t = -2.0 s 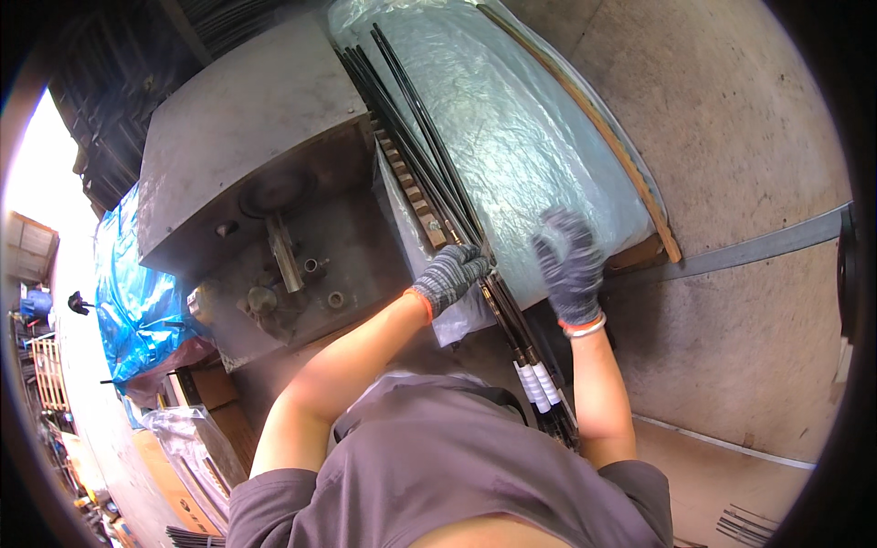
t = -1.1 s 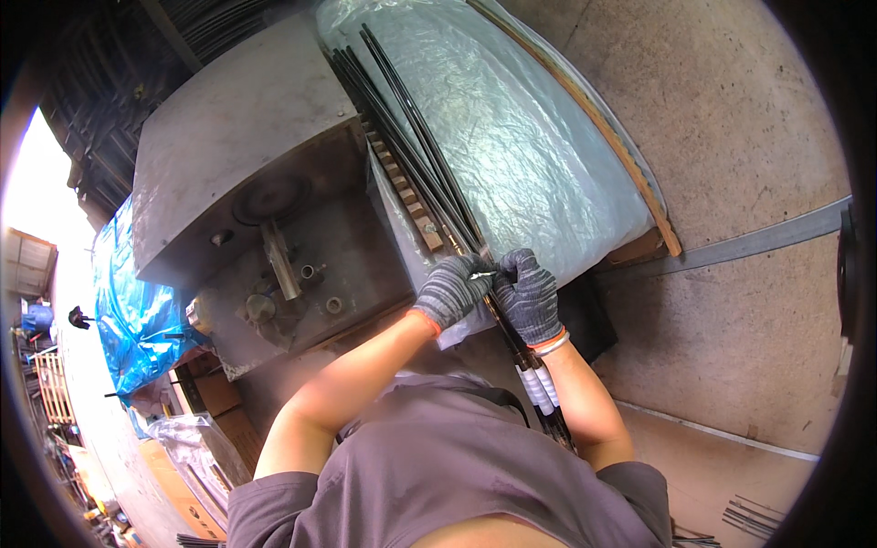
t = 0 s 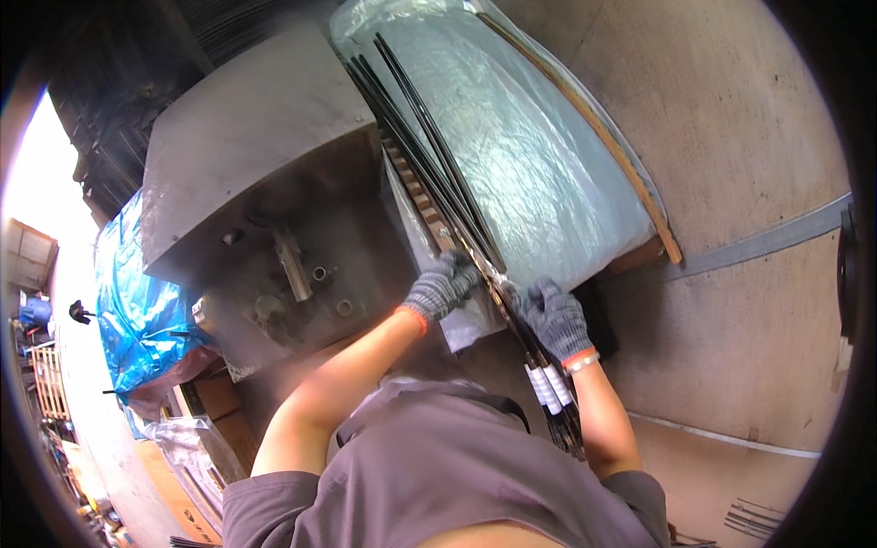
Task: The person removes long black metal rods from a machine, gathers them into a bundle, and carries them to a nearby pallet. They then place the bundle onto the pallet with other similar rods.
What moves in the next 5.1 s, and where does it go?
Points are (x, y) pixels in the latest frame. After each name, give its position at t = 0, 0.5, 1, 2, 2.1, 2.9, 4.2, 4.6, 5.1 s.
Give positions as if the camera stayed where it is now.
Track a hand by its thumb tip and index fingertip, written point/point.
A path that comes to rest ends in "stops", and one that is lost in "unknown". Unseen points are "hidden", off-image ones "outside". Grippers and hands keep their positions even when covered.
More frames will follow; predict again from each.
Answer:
bundle of long black metal rods: (484, 263) (505, 267) (475, 309) (525, 413) (530, 416) (528, 508) outside (231, 538) (200, 534)
left hand: (476, 273)/(468, 266) (494, 251)/(479, 227) (486, 260)/(475, 234) (525, 401)/(511, 362) (528, 405)/(514, 366) (548, 429)/(534, 382) outside outside outside
right hand: (515, 308)/(535, 297) (517, 371)/(532, 345) (513, 426)/(535, 402) (496, 429)/(526, 385) (499, 434)/(529, 389) (514, 473)/(509, 443) (426, 462)/(417, 451) (311, 498)/(295, 487) (231, 531)/(231, 524)

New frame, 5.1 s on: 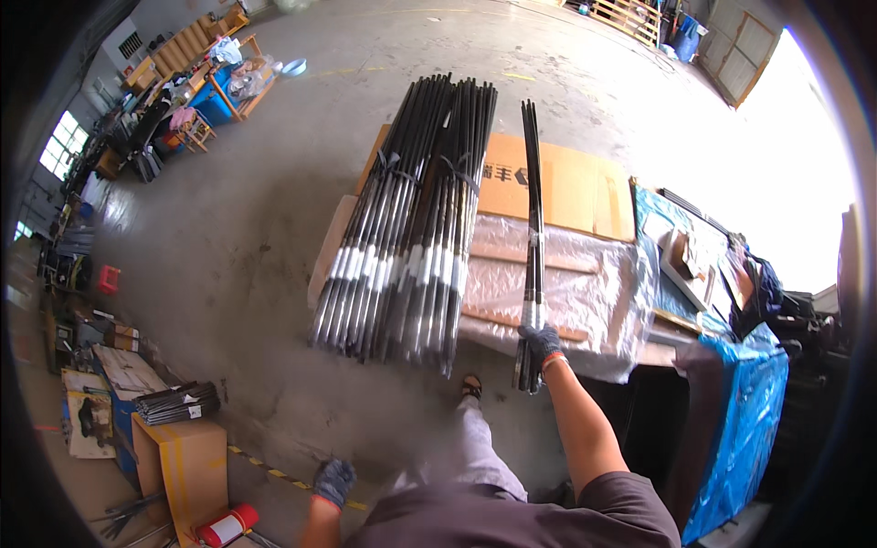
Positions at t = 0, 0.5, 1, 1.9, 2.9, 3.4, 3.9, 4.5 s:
bundle of long black metal rods: (536, 244) (498, 204) (501, 185) (450, 171) (496, 205) (491, 181) hidden hidden
left hand: (335, 460)/(334, 460) (362, 497)/(364, 496) (367, 488)/(368, 488) (282, 473)/(282, 474) (307, 456)/(310, 462) (306, 481)/(309, 486) (263, 469)/(266, 473) (236, 430)/(242, 438)
right hand: (521, 328)/(526, 331) (484, 266)/(488, 271) (483, 255)/(488, 257) (423, 236)/(441, 242) (488, 264)/(496, 269) (493, 333)/(514, 325) (422, 343)/(435, 340) (297, 297)/(310, 293)

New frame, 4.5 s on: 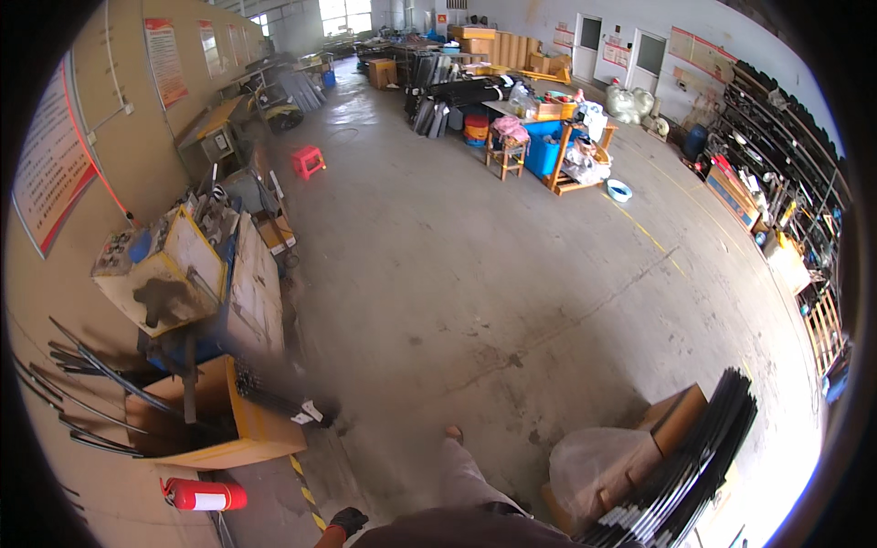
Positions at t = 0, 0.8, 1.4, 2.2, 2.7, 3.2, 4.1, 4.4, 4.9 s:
left hand: (366, 519)/(360, 525) (333, 388)/(334, 396) (319, 237)/(320, 239) (331, 188)/(327, 192) (384, 145)/(382, 149) (387, 144)/(383, 147) (431, 116)/(431, 117) (423, 113)/(418, 114) (431, 123)/(427, 126)
right hand: (567, 493)/(573, 493) (430, 281)/(439, 279) (461, 269)/(468, 283) (443, 184)/(442, 188) (448, 188)/(446, 191) (480, 131)/(479, 133) (520, 124)/(525, 128) (521, 131)/(521, 134) (520, 117)/(519, 117)

